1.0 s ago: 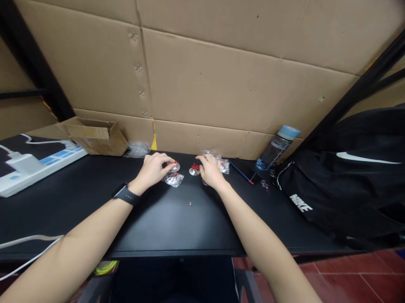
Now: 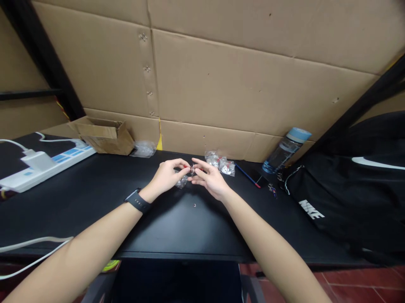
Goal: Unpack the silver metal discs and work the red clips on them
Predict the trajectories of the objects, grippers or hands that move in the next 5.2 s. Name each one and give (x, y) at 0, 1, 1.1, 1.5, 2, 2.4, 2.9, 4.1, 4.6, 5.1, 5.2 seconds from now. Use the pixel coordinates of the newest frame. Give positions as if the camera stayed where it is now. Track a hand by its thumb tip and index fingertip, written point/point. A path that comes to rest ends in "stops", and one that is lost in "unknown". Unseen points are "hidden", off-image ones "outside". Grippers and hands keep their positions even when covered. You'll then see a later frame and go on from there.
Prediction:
silver metal disc with red loop: (191, 170) (208, 166) (210, 164) (218, 161) (219, 183) (216, 195) (214, 193) (207, 197) (202, 194) hidden hidden
silver metal disc with red loop: (193, 170) (210, 166) (211, 164) (219, 161) (220, 183) (217, 196) (215, 194) (208, 196) (202, 193) hidden hidden
small clear plastic bag: hidden (146, 153) (146, 153) (193, 168) (202, 177) (199, 177) (201, 180) (199, 184) stops
left hand: (191, 169)/(191, 170) (144, 160)/(144, 156) (141, 156)/(141, 155) (194, 181)/(200, 181) (201, 203)/(207, 196) (197, 206)/(208, 195) (192, 207)/(208, 195) (194, 217)/(208, 206) (194, 218)/(209, 205) (189, 213)/(206, 205) (190, 210)/(205, 205)
right hand: (194, 170)/(193, 162) (209, 164)/(207, 156) (211, 163)/(209, 155) (218, 160)/(216, 151) (215, 192)/(210, 181) (215, 203)/(214, 197) (214, 200)/(213, 195) (213, 204)/(215, 202) (209, 201)/(207, 202) (203, 191)/(199, 180) (204, 186)/(199, 177)

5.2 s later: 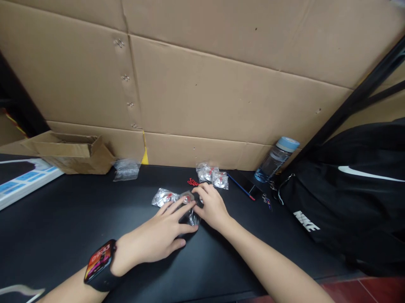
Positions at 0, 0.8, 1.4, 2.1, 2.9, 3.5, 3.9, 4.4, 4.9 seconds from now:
clear packet of silver discs: (163, 198) (163, 198) hidden hidden (174, 202) (180, 198) (170, 180) (163, 169) (163, 169)
small clear plastic bag: (189, 207) (191, 199) (190, 197) (189, 199) (218, 178) stops
silver metal disc: (206, 198) (206, 198) (206, 198) (206, 198) (206, 198) (200, 201) (199, 201) (204, 194) (208, 188)
left hand: (181, 237)/(198, 230) (181, 200)/(180, 202) (179, 200)/(178, 191) (180, 207)/(184, 197) (173, 205)/(173, 203) (173, 201)/(185, 197) (165, 187)/(174, 180) (182, 190)/(194, 181) (186, 183)/(184, 186)
right hand: (196, 205)/(190, 195) (197, 204)/(197, 206) (199, 203)/(191, 197) (194, 202)/(190, 201) (225, 177)/(220, 178) (203, 208)/(196, 202) (202, 207)/(197, 202) (206, 199)/(204, 190) (208, 193)/(211, 187)

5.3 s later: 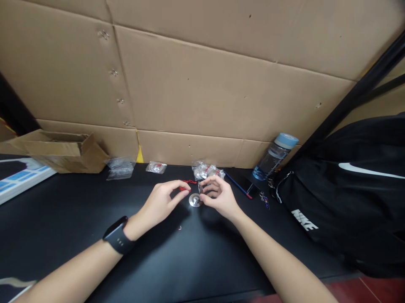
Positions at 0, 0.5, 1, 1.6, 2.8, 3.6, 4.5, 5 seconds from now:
silver metal disc: (199, 189) (189, 199) (189, 199) (190, 200) (195, 227) stops
small red loop clip: (186, 189) (183, 197) (184, 197) (187, 199) (198, 226) (194, 227) stops
small red loop clip: hidden hidden hidden hidden hidden (181, 181) (181, 181) (178, 190)
left hand: (188, 191)/(189, 191) (188, 197)/(188, 200) (188, 197)/(188, 201) (185, 198)/(187, 200) (182, 199)/(187, 186) (180, 193)/(184, 182) (182, 192)/(184, 184) (178, 190)/(180, 191)
right hand: (200, 197)/(204, 184) (188, 214)/(193, 197) (189, 209)/(193, 201) (190, 204)/(193, 200) (199, 225)/(199, 225) (196, 207)/(191, 200) (197, 204)/(194, 197) (198, 202)/(195, 192)

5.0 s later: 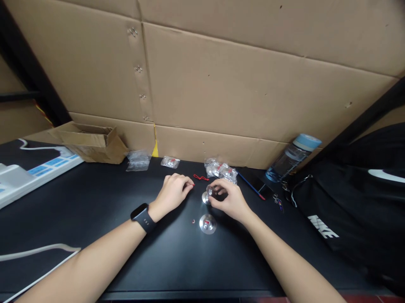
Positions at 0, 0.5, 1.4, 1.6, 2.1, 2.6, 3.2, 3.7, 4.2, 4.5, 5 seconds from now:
silver metal disc: (208, 224) (208, 224) (208, 224) (208, 224) (208, 224) (208, 224) (208, 224) (205, 213) (209, 194) (209, 195) (212, 190)
silver metal disc: (208, 194) (207, 193) (205, 196) (205, 196) (205, 196) (206, 196) (198, 206) (201, 194) (206, 194) (207, 196) (211, 191)
small red loop clip: (208, 222) (208, 222) (208, 222) (208, 222) (208, 222) (208, 222) (208, 222) (210, 208) (212, 194) (213, 193) (216, 193)
small red loop clip: (191, 185) (201, 192) (200, 193) (199, 194) (201, 194) (203, 196) (201, 203) (198, 192) (203, 194) (204, 195) hidden
left hand: (191, 185)/(193, 186) (204, 194)/(205, 193) (199, 190)/(202, 192) (200, 193)/(202, 194) (199, 194)/(202, 195) (201, 194)/(203, 196) (203, 204)/(202, 204) (198, 192)/(198, 194) (206, 192)/(205, 195) (204, 194)/(203, 198) (165, 180)/(168, 174)
right hand: (211, 198)/(209, 188) (208, 203)/(209, 189) (204, 206)/(209, 196) (204, 205)/(209, 196) (203, 205)/(207, 197) (209, 197)/(207, 200) (208, 207)/(207, 207) (207, 212)/(203, 215) (211, 194)/(211, 195) (210, 193)/(206, 187) (210, 197)/(206, 184)

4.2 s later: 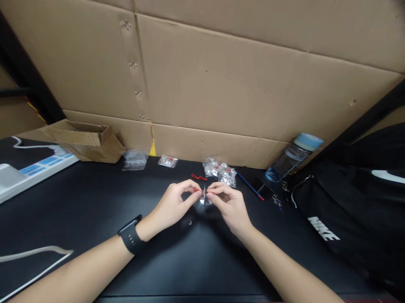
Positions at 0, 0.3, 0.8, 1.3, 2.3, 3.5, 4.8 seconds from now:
silver metal disc: (206, 194) (206, 196) (210, 191) (211, 192) (218, 212) (206, 201) (197, 199)
silver metal disc: (204, 194) (204, 196) (208, 191) (210, 192) (217, 212) (205, 201) (196, 199)
small clear plastic bag: hidden hidden (134, 157) (140, 160) (203, 203) (204, 204) (198, 197)
left hand: (203, 192)/(202, 195) (201, 194)/(200, 198) (162, 179)/(165, 173) (140, 168)/(137, 172) (201, 242)/(213, 226) (201, 248)/(215, 228) (187, 197)/(190, 193)
right hand: (208, 195)/(208, 196) (207, 193)/(204, 187) (207, 198)/(204, 184) (207, 196)/(204, 184) (216, 225)/(215, 214) (207, 203)/(207, 196) (207, 199)/(207, 195)

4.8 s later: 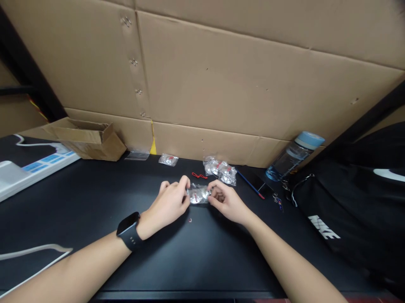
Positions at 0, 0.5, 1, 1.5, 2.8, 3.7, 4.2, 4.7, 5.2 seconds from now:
silver metal disc: (197, 197) (195, 201) (198, 197) (227, 173) hidden hidden hidden hidden hidden
silver metal disc: (196, 197) (194, 201) (197, 197) (226, 173) hidden hidden hidden hidden hidden
small clear plastic bag: (198, 195) (196, 199) (199, 196) (227, 173) (223, 174) stops
small red loop clip: (196, 175) (196, 175) (196, 175) (196, 175) (197, 177) (197, 187) (195, 191) (198, 193) (201, 194)
left hand: (187, 196)/(190, 192) (185, 201)/(189, 200) (191, 193)/(189, 198) (193, 200)/(193, 202) (194, 186)/(197, 175) (197, 188)/(200, 185) (197, 193)/(198, 192) (199, 195)/(201, 189) (200, 192)/(202, 192)
right hand: (207, 197)/(207, 193) (201, 214)/(197, 197) (201, 206)/(200, 199) (229, 176)/(230, 174) (205, 206)/(199, 200) (211, 202)/(205, 188) (207, 203)/(205, 185) (204, 205)/(204, 186) (203, 207)/(204, 186)

